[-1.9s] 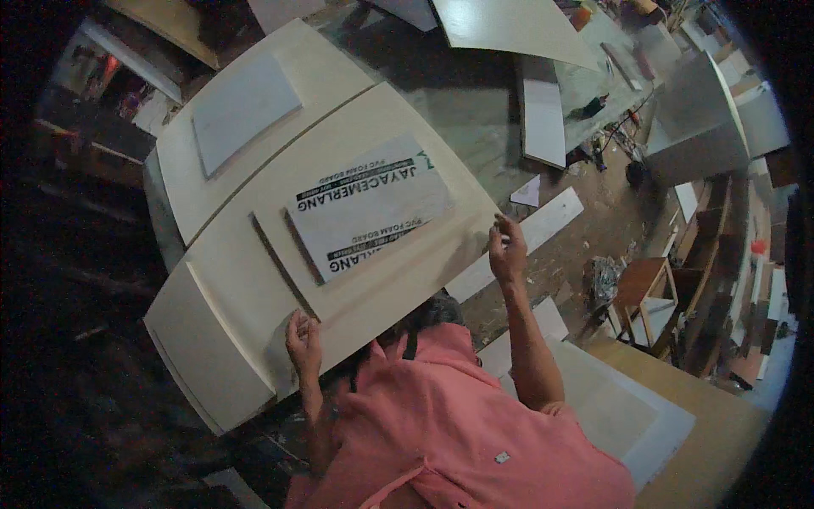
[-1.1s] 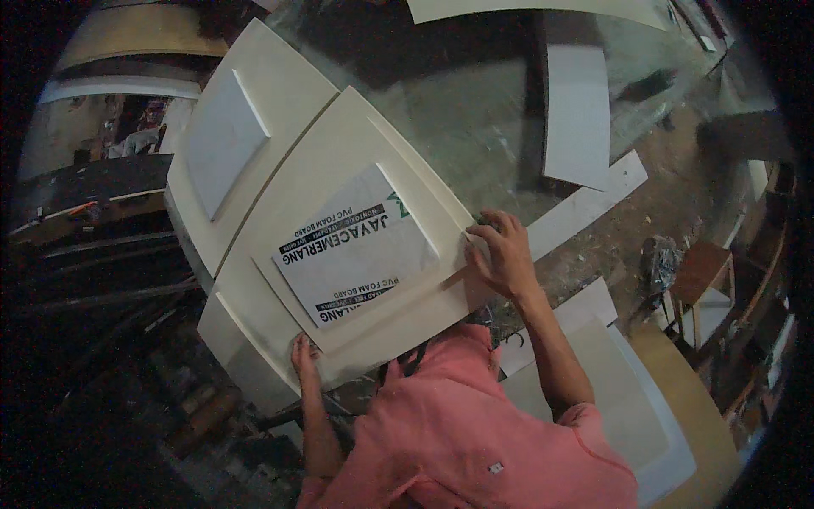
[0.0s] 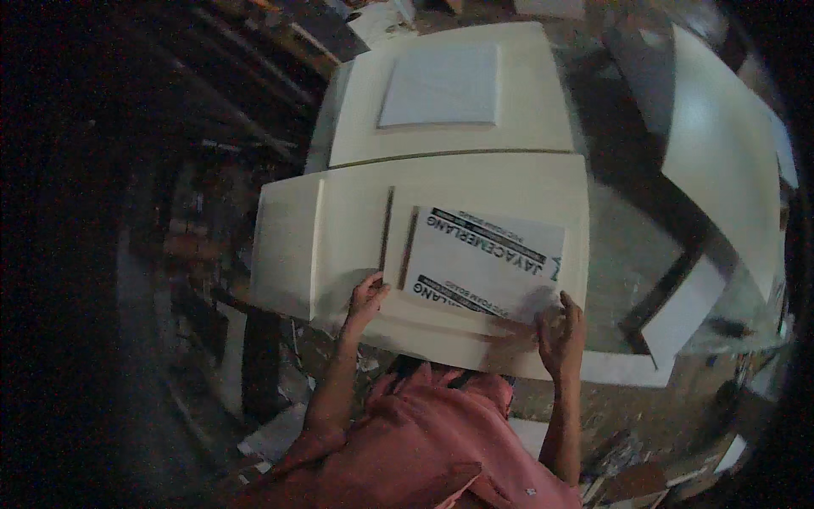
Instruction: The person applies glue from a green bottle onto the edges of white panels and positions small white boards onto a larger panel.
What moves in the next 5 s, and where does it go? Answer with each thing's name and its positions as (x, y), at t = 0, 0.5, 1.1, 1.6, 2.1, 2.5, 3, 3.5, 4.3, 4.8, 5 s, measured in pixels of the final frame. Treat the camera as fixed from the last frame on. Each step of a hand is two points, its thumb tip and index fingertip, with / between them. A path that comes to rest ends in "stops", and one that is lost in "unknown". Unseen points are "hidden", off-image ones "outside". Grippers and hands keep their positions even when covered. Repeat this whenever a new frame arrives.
green glue bottle with red nozzle: (730, 328) (730, 328) (730, 328) (730, 328) (730, 328) (730, 328) (730, 328) (730, 328) (720, 370) (641, 436) (583, 473)
left hand: (387, 287)/(383, 275) (392, 298)/(388, 288) (385, 311)/(387, 302) (357, 333)/(360, 332) (357, 323)/(361, 318) (354, 323)/(359, 316) (371, 368)/(379, 361) (434, 305)/(435, 279) (468, 296)/(452, 267) (579, 409)/(600, 374) (568, 467)/(604, 433)
right hand: (544, 321)/(564, 294) (538, 318)/(560, 292) (584, 356)/(612, 352) (555, 377)/(554, 364) (548, 371)/(544, 365) (539, 372)/(537, 368) (519, 448)/(519, 448) (621, 430)/(627, 429) (711, 369)/(714, 363) (649, 433)/(629, 426) (610, 459)/(588, 448)

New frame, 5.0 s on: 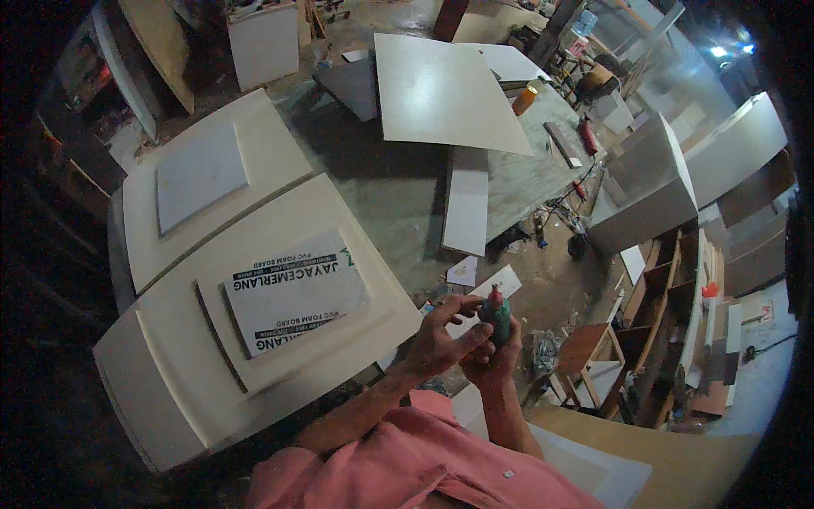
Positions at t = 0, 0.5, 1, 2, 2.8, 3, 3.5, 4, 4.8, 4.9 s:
green glue bottle with red nozzle: (496, 318) (482, 332) (661, 334) (399, 202) (396, 182) (421, 159) (403, 193) (372, 188) (363, 187) (363, 185)
left hand: (486, 335)/(481, 298) (483, 342)/(474, 310) (464, 371)/(456, 328) (281, 297)/(270, 276) (276, 299)/(263, 282) stops
right hand: (510, 314)/(485, 320) (516, 331)/(478, 320) (576, 337)/(587, 321) (392, 213)/(392, 211) (389, 192)/(389, 194) (414, 171)/(418, 164) (396, 208)/(396, 205) (361, 200)/(365, 196) (353, 200)/(355, 199) (355, 198)/(357, 197)

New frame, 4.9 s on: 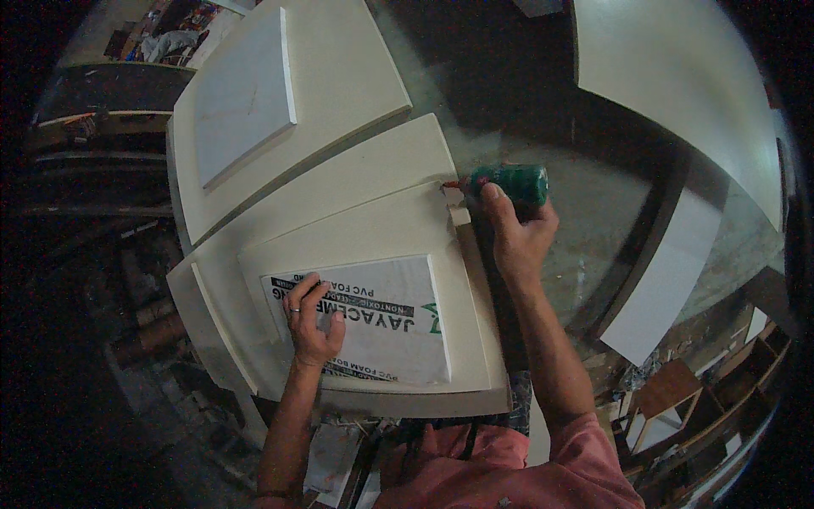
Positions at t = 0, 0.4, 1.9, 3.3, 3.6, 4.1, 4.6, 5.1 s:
green glue bottle with red nozzle: (509, 185) (533, 180) (530, 169) (506, 184) (506, 194) (509, 201) (507, 201) (519, 261)
right hand: (491, 186)/(499, 178) (560, 168)/(527, 173) (522, 167)/(519, 164) (480, 183)/(496, 179) (481, 190)/(498, 184) (483, 194)/(502, 190) (480, 195)/(501, 185) (494, 257)/(517, 240)

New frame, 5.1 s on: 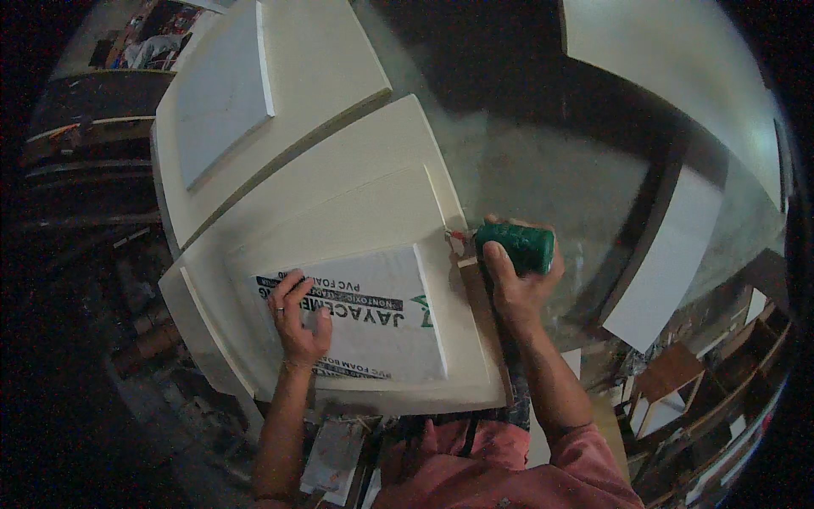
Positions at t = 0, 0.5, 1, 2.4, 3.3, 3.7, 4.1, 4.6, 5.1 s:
green glue bottle with red nozzle: (513, 247) (524, 309) (531, 353) (596, 387) (513, 80) (485, 82) (464, 87) (469, 102) (499, 167)
left hand: (323, 309)/(308, 282) (317, 306)/(305, 279) (314, 302)/(304, 276) (322, 284)/(307, 263) (319, 308)/(304, 284) (314, 310)/(299, 287) (321, 312)/(307, 289) stops
right hand: (485, 244)/(509, 225) (498, 308)/(524, 287) (506, 353)/(532, 331) (595, 396)/(593, 377) (504, 75)/(497, 76) (467, 83)/(476, 84) (440, 94)/(458, 81) (446, 110)/(466, 88) (478, 174)/(496, 150)

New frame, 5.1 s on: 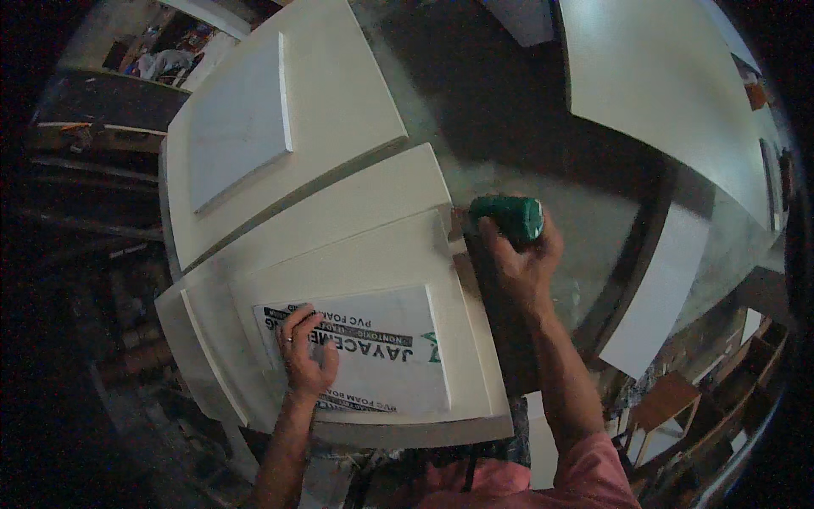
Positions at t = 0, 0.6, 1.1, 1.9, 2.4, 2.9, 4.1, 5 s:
green glue bottle with red nozzle: (505, 216) (535, 355) (542, 420) (587, 479) (575, 486) (531, 425) (446, 495) (314, 479)
left hand: (329, 342)/(317, 318) (321, 333)/(312, 310) (317, 329)/(310, 304) (330, 304)/(320, 288) (354, 459)/(352, 452) (324, 467)/(321, 461) (213, 391)/(211, 381) (216, 371)/(217, 367)
right hand: (487, 222)/(503, 200) (515, 359)/(537, 334) (521, 423)/(547, 404) (590, 482)/(585, 466) (590, 486)/(580, 477) (539, 433)/(527, 420) (448, 501)/(446, 488) (308, 480)/(319, 477)

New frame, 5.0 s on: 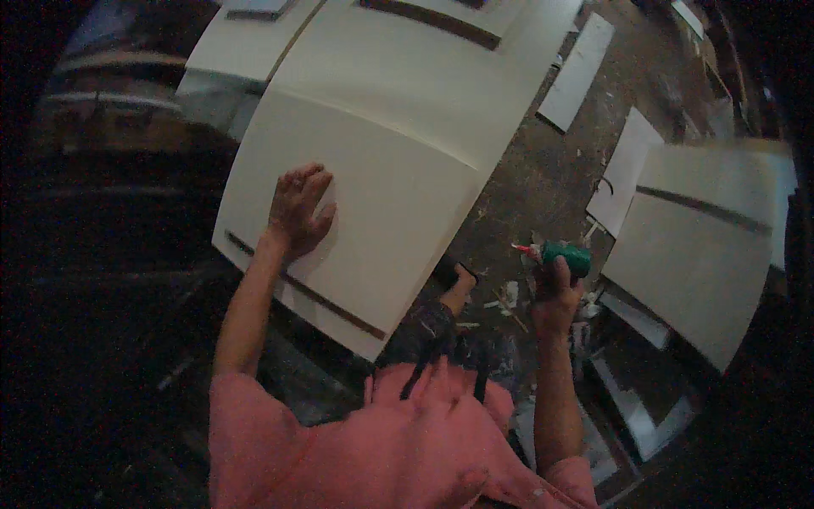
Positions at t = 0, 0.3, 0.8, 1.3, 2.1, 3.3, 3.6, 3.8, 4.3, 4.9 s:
green glue bottle with red nozzle: (562, 258) (538, 239) (549, 222) (545, 226) (541, 227) (470, 327) (464, 342) (451, 356) (463, 380) (531, 292)
left hand: (325, 208)/(326, 181) (335, 201)/(333, 172) (361, 216)/(356, 186) (355, 221)/(354, 192) (359, 221)/(354, 192) (352, 206)/(354, 179) (354, 203)/(355, 175) (352, 201)/(355, 173) (351, 200)/(352, 173) (357, 206)/(356, 178)
right hand: (559, 263)/(563, 255) (523, 243)/(539, 237) (538, 218)/(553, 211) (534, 221)/(547, 215) (530, 220)/(546, 215) (450, 319)/(473, 305) (451, 332)/(466, 324) (432, 354)/(451, 339) (459, 379)/(471, 361) (528, 293)/(539, 281)

